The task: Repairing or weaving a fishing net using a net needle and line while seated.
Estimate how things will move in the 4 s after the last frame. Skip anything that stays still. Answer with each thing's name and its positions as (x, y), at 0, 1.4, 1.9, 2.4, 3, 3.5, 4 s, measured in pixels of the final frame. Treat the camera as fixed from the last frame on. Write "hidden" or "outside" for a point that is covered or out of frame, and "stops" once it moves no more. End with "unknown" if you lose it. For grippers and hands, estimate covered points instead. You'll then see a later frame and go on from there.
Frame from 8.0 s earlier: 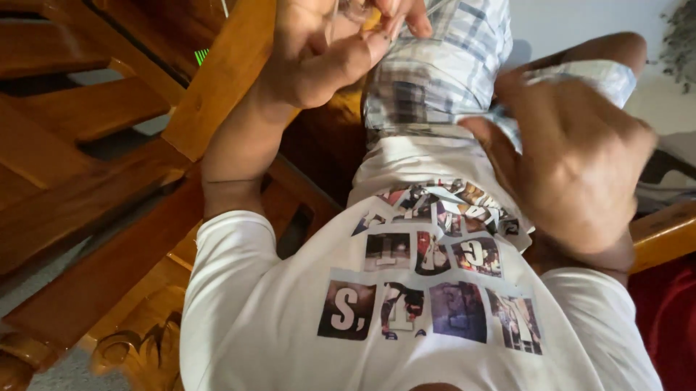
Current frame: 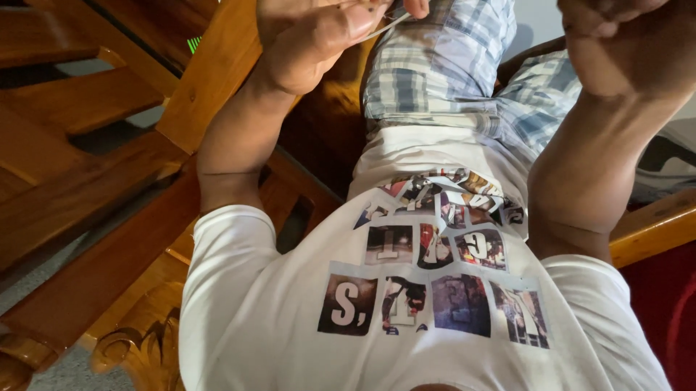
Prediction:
blue net needle: hidden outside outside (429, 17) hidden hidden (466, 5)
clear fishing net with white line: hidden outside outside (364, 0) (366, 17) (384, 3) (395, 11)

